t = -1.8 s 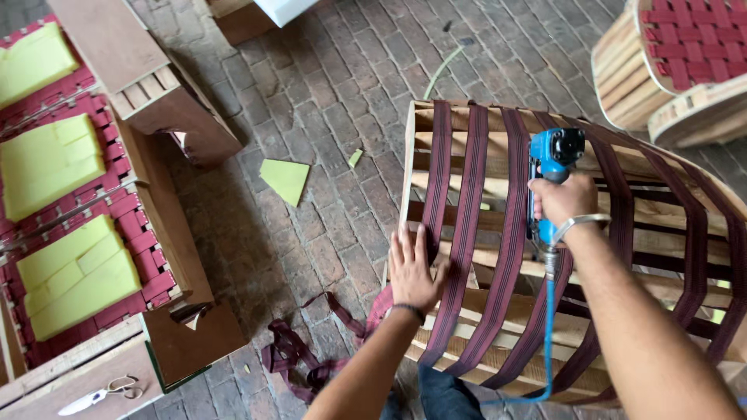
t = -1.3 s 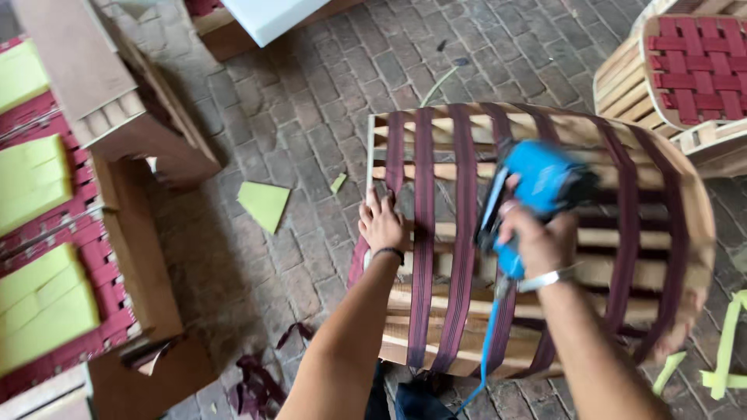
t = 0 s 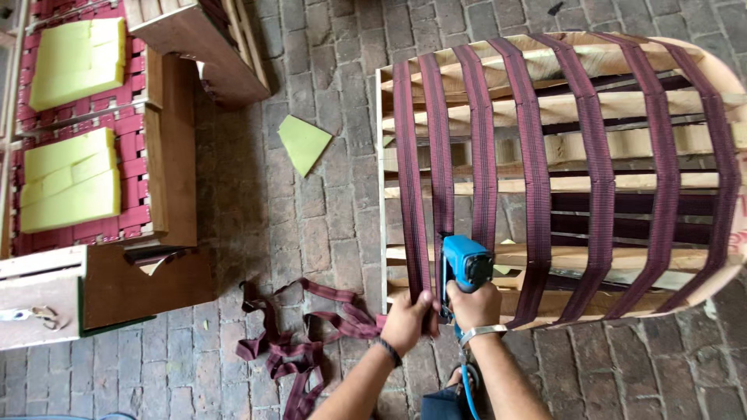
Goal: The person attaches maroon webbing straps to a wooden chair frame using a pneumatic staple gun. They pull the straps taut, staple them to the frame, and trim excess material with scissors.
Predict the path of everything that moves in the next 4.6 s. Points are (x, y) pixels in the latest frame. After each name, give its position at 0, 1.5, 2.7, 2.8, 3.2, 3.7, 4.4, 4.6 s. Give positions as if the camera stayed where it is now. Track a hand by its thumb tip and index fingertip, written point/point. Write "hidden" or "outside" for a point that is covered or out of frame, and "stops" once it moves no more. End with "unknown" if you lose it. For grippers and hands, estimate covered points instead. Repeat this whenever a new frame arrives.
blue pneumatic staple gun: (465, 268) (395, 285) (393, 276) (396, 278) (387, 270) (401, 262) (445, 291) (452, 294)
curved slatted wooden chair frame: (560, 181) (560, 181) (560, 181) (560, 181) (560, 181) (560, 181) (492, 202) (505, 204)
long maroon webbing strap: (417, 262) (402, 212) (411, 203) (410, 203) (398, 201) (453, 209) stops
left hand: (428, 294)/(435, 311) (415, 253)/(419, 253) (422, 249)/(423, 245) (421, 247)/(423, 247) (408, 245)/(415, 244) (364, 308)/(366, 306) (433, 199)/(422, 164) (430, 198)/(421, 164)
right hand: (452, 282)/(457, 292) (402, 298)/(407, 275) (396, 294)/(401, 276) (398, 291)/(403, 275) (376, 288)/(391, 277) (392, 274)/(404, 271) (422, 302)/(428, 293) (432, 298)/(439, 302)

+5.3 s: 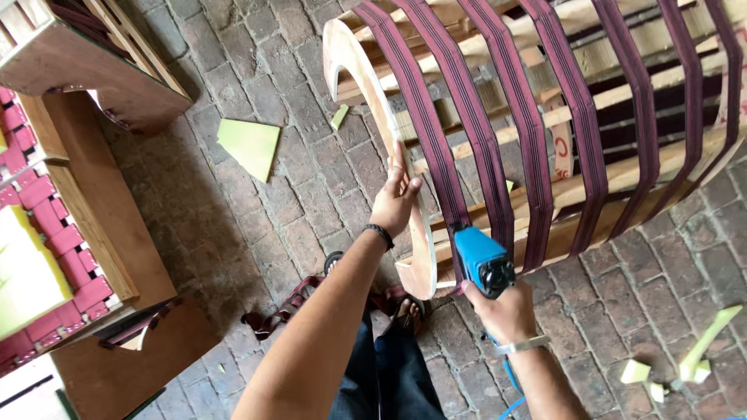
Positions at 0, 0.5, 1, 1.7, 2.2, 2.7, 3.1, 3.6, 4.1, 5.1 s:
blue pneumatic staple gun: (482, 260) (478, 200) (468, 137) (451, 119) (487, 176) (492, 165) (520, 222) (605, 205) (584, 194) outside
curved slatted wooden chair frame: (531, 128) (519, 124) (523, 122) (512, 115) (518, 118) (529, 110) (518, 95) (512, 104) (510, 106) outside
long maroon webbing strap: (445, 181) (445, 181) (445, 181) (445, 181) (445, 181) (445, 181) (445, 181) (445, 181) (445, 181) (325, 40)
left hand: (420, 179)/(395, 139) (432, 195)/(405, 149) (437, 202)/(405, 159) (438, 201)/(407, 160) (432, 205)/(400, 165) (423, 200)/(394, 159) (387, 172)/(369, 143) (366, 180)/(340, 144) (358, 222)/(353, 205) (330, 24)/outside
right hand: (467, 280)/(477, 278) (459, 220)/(460, 209) (449, 155)/(450, 149) (435, 135)/(437, 137) (464, 189)/(466, 182) (476, 179)/(473, 162) (517, 227)/(503, 206) (624, 195)/(587, 185) (588, 200)/(572, 188) outside

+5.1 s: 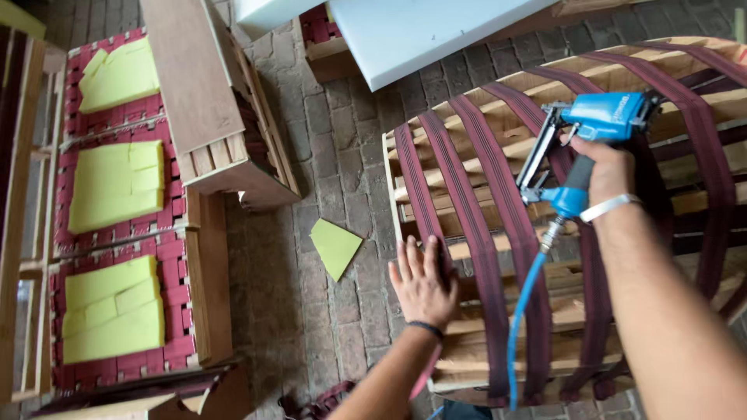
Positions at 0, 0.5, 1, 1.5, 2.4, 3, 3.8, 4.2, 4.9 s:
blue pneumatic staple gun: (584, 142) (591, 93) (521, 192) (522, 210) (516, 161) (528, 150) (563, 203) (514, 257) (505, 268)
curved slatted wooden chair frame: (572, 222) (571, 188) (529, 149) (530, 138) (518, 119) stops
long maroon webbing strap: (432, 251) (425, 197) (407, 155) (390, 157) (415, 185) (454, 245) (465, 236) (454, 246) (464, 250)
left hand: (449, 275)/(428, 240) (431, 216)/(415, 173) (415, 155)/(397, 119) (394, 146)/(381, 119) (425, 176)/(431, 186) (473, 262)/(484, 272) (491, 268)/(484, 286) (482, 271)/(474, 288) (487, 272)/(477, 287)
right hand: (574, 143)/(571, 136) (566, 108)/(577, 86) (504, 199)/(510, 208) (511, 215)/(515, 222) (507, 163)/(512, 165) (518, 150)/(523, 150) (552, 228)/(554, 227) (516, 281)/(524, 286) (502, 288)/(512, 287)

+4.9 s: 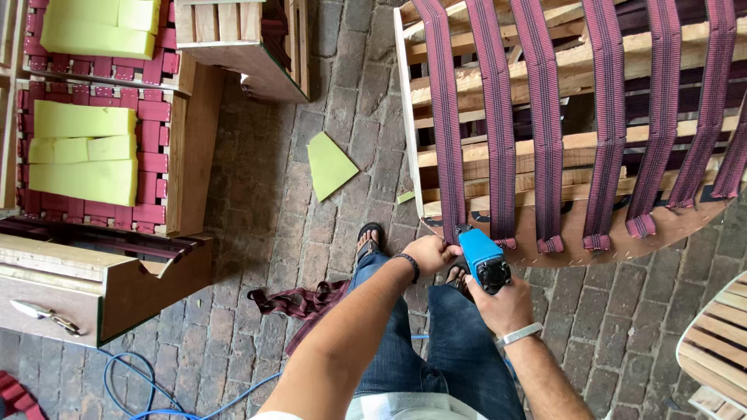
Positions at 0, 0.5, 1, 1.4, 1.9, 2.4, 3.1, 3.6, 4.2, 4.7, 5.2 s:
blue pneumatic staple gun: (483, 260) (472, 258) (501, 241) (476, 218) (465, 189) (463, 177) (440, 176) (458, 131) (442, 110) (482, 155) (503, 207)
curved slatted wooden chair frame: (572, 123) (572, 123) (572, 123) (575, 86) (566, 80) (556, 78) (558, 68) (544, 60) (538, 40) (536, 47) (540, 54)
long maroon webbing strap: (453, 216) (457, 212) (449, 178) stops
left hand: (465, 252)/(449, 259) (455, 254)/(448, 257) (430, 209)/(428, 206) (424, 160)/(440, 112) (402, 124)/(430, 106) (401, 121)/(431, 95) (401, 113)/(441, 90) (391, 108)/(410, 55) (379, 84)/(394, 63) (393, 77)/(410, 67) (441, 123)/(475, 90)
right hand: (472, 279)/(481, 280) (464, 277)/(476, 272) (484, 251)/(484, 244) (464, 232)/(473, 234) (448, 211)/(463, 214) (446, 189)/(464, 193) (433, 190)/(450, 184) (441, 147)/(456, 153) (437, 128)/(452, 130) (460, 166)/(472, 176) (477, 211)/(489, 224)

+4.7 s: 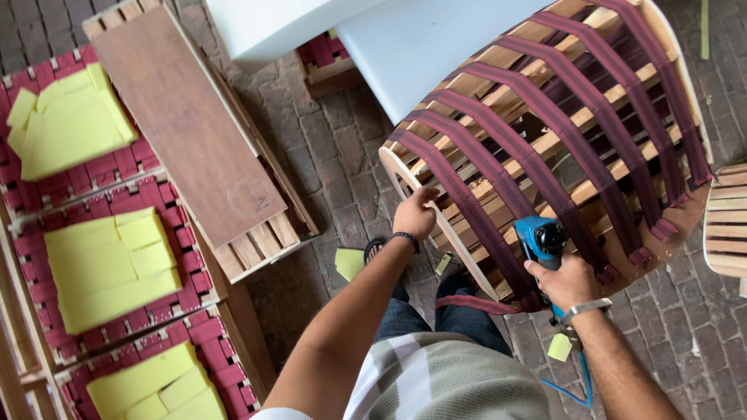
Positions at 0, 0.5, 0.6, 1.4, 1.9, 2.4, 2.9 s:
blue pneumatic staple gun: (542, 247) (577, 279) (585, 280) (583, 252) (601, 274) (668, 341) outside
curved slatted wooden chair frame: (554, 157) (564, 162) (561, 161) (561, 152) (550, 135) stops
left hand: (427, 207)/(435, 191) (493, 234)/(508, 195) (509, 238)/(520, 195) (484, 288)/(485, 244) (444, 287)/(425, 260) (537, 307)/(529, 286) outside
right hand: (529, 265)/(540, 267) (559, 294)/(570, 296) (567, 291)/(580, 295) (572, 270)/(579, 269) (588, 294)/(593, 299) (648, 351)/(647, 356) outside

